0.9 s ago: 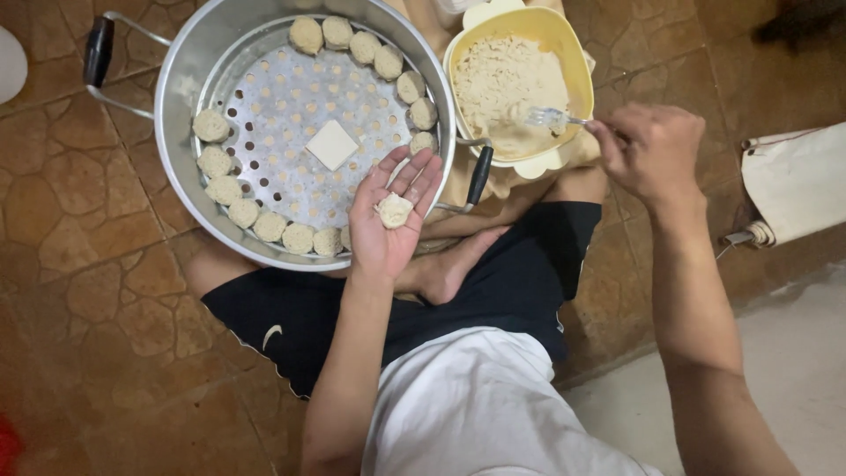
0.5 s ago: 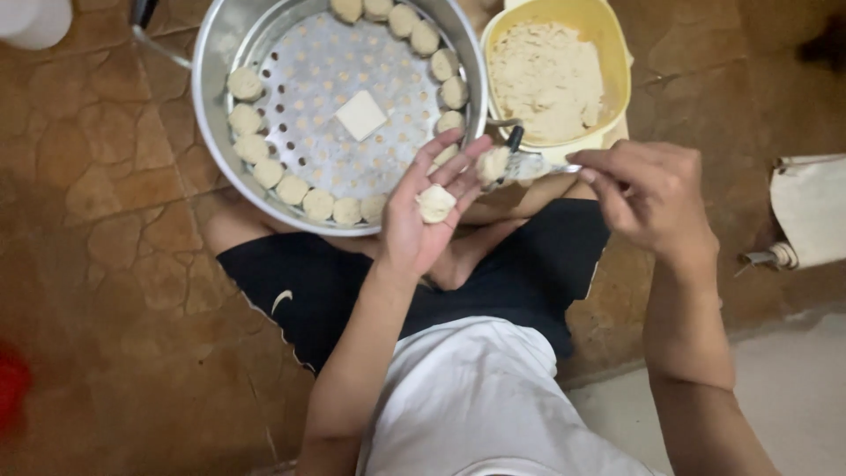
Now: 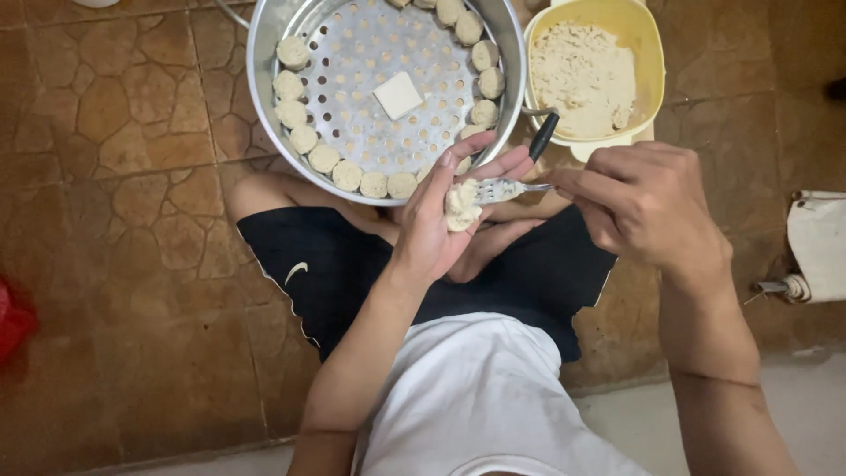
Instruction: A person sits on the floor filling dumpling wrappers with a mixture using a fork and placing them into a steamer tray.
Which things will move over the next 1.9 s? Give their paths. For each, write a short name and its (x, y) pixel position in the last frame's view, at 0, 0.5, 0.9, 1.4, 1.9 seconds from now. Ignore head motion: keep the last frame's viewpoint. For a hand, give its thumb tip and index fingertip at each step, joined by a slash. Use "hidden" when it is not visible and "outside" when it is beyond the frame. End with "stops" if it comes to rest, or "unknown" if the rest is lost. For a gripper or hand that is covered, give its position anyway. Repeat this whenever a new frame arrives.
left hand: (448, 157)/(492, 137) (451, 177)/(466, 134) (440, 172)/(465, 135) (464, 193)/(466, 135) (449, 185)/(456, 140)
right hand: (587, 191)/(556, 176) (588, 193)/(550, 182) (593, 201)/(553, 191) (596, 199)/(564, 190) (599, 211)/(569, 198)

